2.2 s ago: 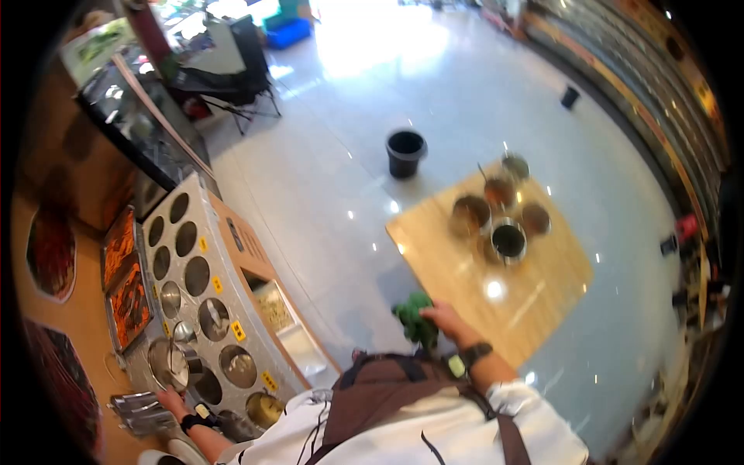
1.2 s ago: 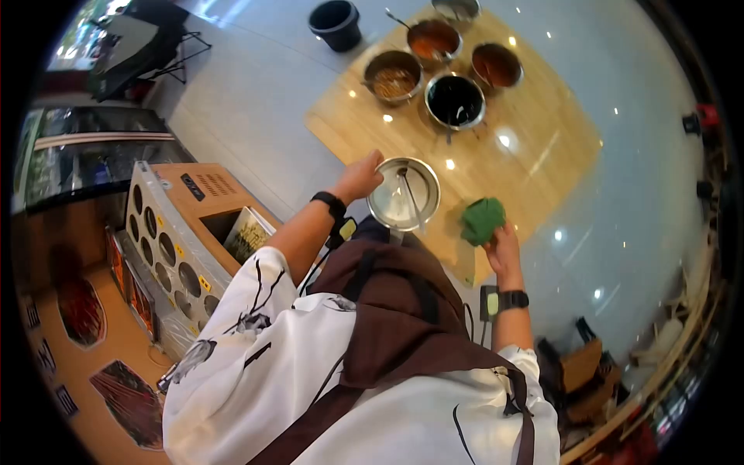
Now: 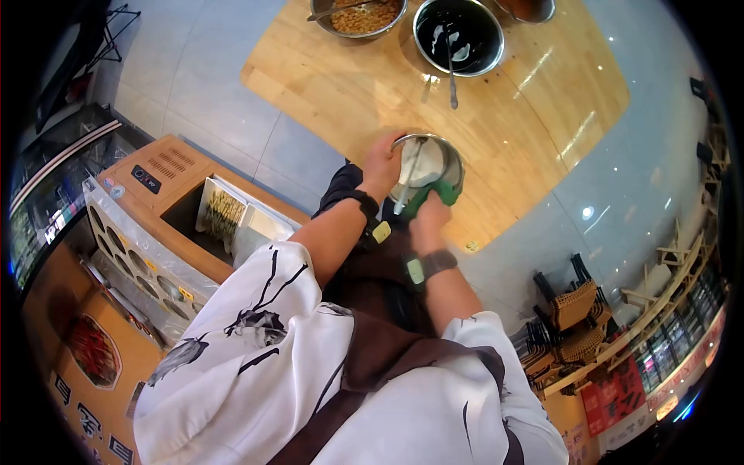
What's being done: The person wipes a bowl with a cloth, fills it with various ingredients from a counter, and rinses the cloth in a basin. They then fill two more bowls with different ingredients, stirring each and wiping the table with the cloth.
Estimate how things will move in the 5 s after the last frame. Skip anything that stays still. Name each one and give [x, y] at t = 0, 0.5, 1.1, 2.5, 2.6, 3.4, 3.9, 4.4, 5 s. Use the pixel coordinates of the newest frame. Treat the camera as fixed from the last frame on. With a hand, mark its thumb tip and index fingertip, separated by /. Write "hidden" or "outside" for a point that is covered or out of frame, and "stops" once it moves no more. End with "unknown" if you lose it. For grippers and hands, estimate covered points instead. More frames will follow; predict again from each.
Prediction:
green cloth: [432, 195] [454, 147] [454, 181] [448, 195] [451, 190] [435, 199] [448, 132] [436, 179] [441, 176]
steel bowl of white seasoning with spoon: [425, 170] [418, 170] [421, 174] [430, 171] [430, 171] [432, 166] [426, 171] [431, 147] [418, 160]
left hand: [405, 142]/[406, 132] [416, 132]/[428, 125] [406, 139]/[423, 131] [408, 138]/[421, 129] [409, 138]/[421, 129] [406, 140]/[415, 131] [412, 136]/[423, 128] [396, 126]/[399, 115] [402, 126]/[407, 112]
right hand: [432, 187]/[434, 186] [450, 158]/[454, 155] [449, 175]/[458, 170] [442, 191]/[455, 191] [448, 182]/[459, 185] [447, 182]/[452, 182] [452, 146]/[457, 144] [445, 166]/[448, 165] [438, 173]/[440, 169]

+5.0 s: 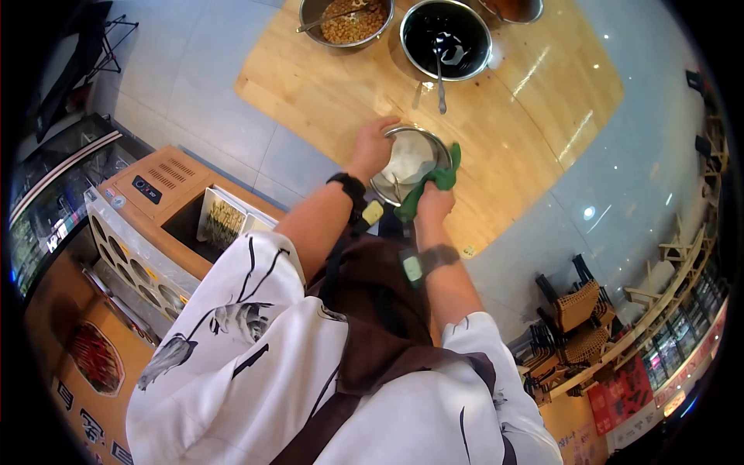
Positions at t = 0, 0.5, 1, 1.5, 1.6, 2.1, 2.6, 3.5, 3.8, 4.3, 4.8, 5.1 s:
green cloth: [434, 181] [436, 150] [391, 163] [398, 196] [399, 203] [402, 212] [356, 221] [367, 282] [398, 292] [464, 260] [521, 243] [507, 198]
steel bowl of white seasoning with spoon: [410, 166] [402, 157] [371, 128] [273, 67] stops
steel bowl of white granules with spoon: hidden hidden hidden hidden hidden [246, 359] [246, 359] [246, 354] [227, 377] [185, 330] [419, 208] [442, 178]
left hand: [393, 133]/[398, 119] [377, 144]/[367, 160] [348, 137]/[356, 141] [257, 87]/[281, 100] [250, 100]/[274, 111] [242, 265]/[247, 258] [251, 365]/[253, 364] [259, 358]/[260, 362] [238, 382]/[238, 378] [194, 363]/[196, 364] [376, 193]/[370, 189] [422, 144]/[422, 137]
right hand: [431, 179]/[433, 174] [436, 159]/[437, 149] [388, 157]/[385, 153] [401, 193]/[400, 190] [399, 193]/[400, 193] [407, 214]/[419, 198] [359, 231]/[369, 214] [372, 292]/[389, 274] [396, 288]/[402, 276] [488, 247]/[484, 242] [553, 235]/[547, 229] [534, 186]/[527, 186]

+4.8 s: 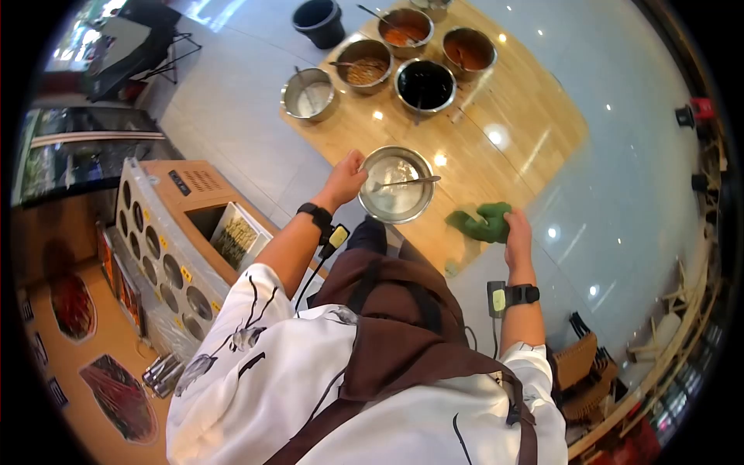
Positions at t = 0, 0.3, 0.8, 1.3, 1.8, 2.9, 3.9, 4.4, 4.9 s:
green cloth: [481, 222] [468, 190] [441, 155] [445, 194] [447, 179] [439, 165] [432, 191] [428, 206] [426, 186]
steel bowl of white granules with spoon: [395, 185] [418, 179] [418, 168] [419, 168] [419, 169] [421, 180] [411, 193] [414, 189] [400, 182]
left hand: [364, 167]/[361, 164] [404, 154]/[405, 149] [416, 144]/[418, 140] [416, 147]/[418, 143] [410, 151]/[414, 147] [417, 154]/[421, 146] [412, 165]/[422, 158] [393, 173]/[393, 167] [388, 163]/[384, 177]
right hand: [508, 211]/[503, 209] [489, 178]/[484, 180] [437, 143]/[449, 129] [436, 182]/[448, 184] [442, 183]/[458, 167] [438, 166]/[445, 164] [432, 187]/[434, 188] [422, 200]/[428, 201] [420, 185]/[424, 187]

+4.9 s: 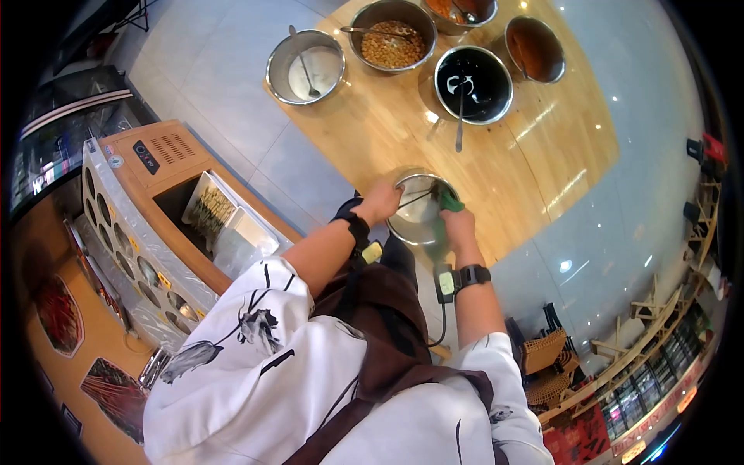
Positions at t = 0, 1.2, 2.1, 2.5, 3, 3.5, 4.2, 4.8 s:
green cloth: [446, 209] [420, 257] [345, 292] [411, 317] [432, 325] [522, 306] [514, 237] [497, 209]
steel bowl of white granules with spoon: [420, 208] [380, 112] stops
steel bowl of yellow seasoning with spoon: hidden [209, 362] [215, 359] [218, 345] [197, 359] [285, 339] [467, 235] [463, 219]
left hand: [408, 180]/[400, 193] [258, 229]/[264, 220] [230, 356]/[229, 358] [227, 348]/[223, 344] [204, 367]/[203, 365] [251, 337]/[246, 325] [448, 193]/[446, 187] [454, 187]/[457, 179]
right hand: [441, 209]/[444, 208] [422, 239]/[417, 236] [342, 292]/[348, 278] [409, 310]/[429, 303] [457, 326]/[465, 326] [567, 297]/[554, 289] [535, 224]/[525, 217] [475, 199]/[482, 197]

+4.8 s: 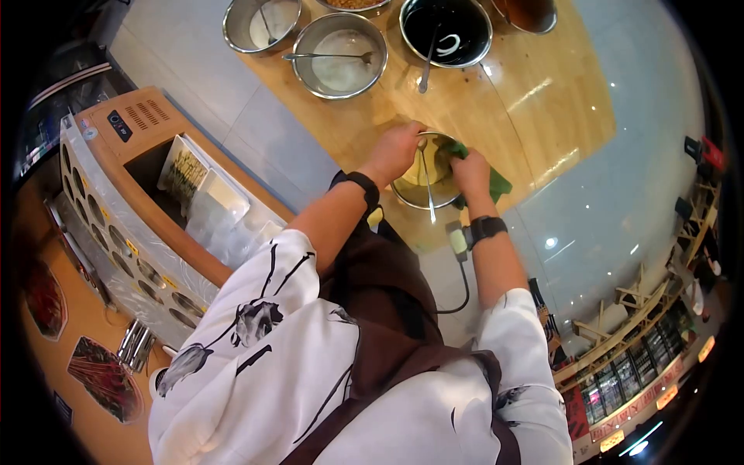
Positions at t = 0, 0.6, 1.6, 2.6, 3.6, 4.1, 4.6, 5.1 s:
green cloth: [474, 167] [435, 167] [449, 201] [426, 210] [441, 238] [434, 255] [405, 277] [379, 296]
steel bowl of yellow seasoning with spoon: [428, 170] [407, 189] [422, 191] [422, 182] [407, 98] stops
steel bowl of orange-brown powder with spoon: [253, 363] [253, 363] [253, 363] [253, 363] [253, 363] [253, 363] [252, 362] [265, 337]
left hand: [422, 136]/[426, 129] [425, 133]/[435, 117] [399, 163]/[401, 148] [397, 164]/[396, 152] [340, 158]/[348, 151] [222, 333]/[222, 329] [255, 377]/[258, 377] [271, 352]/[270, 351]
right hand: [449, 154]/[458, 153] [435, 164]/[437, 148] [442, 200]/[449, 191] [423, 197]/[421, 195] [457, 223]/[452, 218] [425, 263]/[427, 255] [399, 237]/[417, 229] [375, 292]/[390, 284]

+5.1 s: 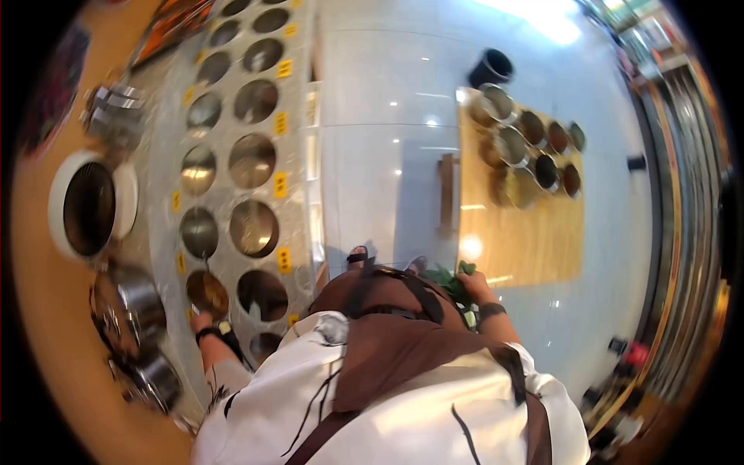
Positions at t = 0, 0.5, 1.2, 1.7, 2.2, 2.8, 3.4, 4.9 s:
green cloth: [451, 282] [457, 296] [549, 280] [553, 278] [553, 249] [524, 229] [507, 259] [520, 235]
steel bowl of orange-brown powder with spoon: [207, 294] [199, 294] [245, 243] [538, 226] [534, 236] [528, 232] [526, 233] [521, 242]
left hand: [204, 313]/[201, 312] [189, 312]/[188, 314] [197, 258]/[193, 257] [506, 202]/[506, 194] [521, 220]/[523, 216] [517, 221]/[520, 217] [510, 220]/[512, 216] [519, 229]/[522, 229]
right hand: [461, 271]/[465, 275] [465, 286]/[468, 290] [566, 275]/[552, 278] [572, 272]/[560, 273] [555, 253]/[554, 245] [524, 232]/[526, 227] [508, 253]/[505, 255] [522, 242]/[521, 243]

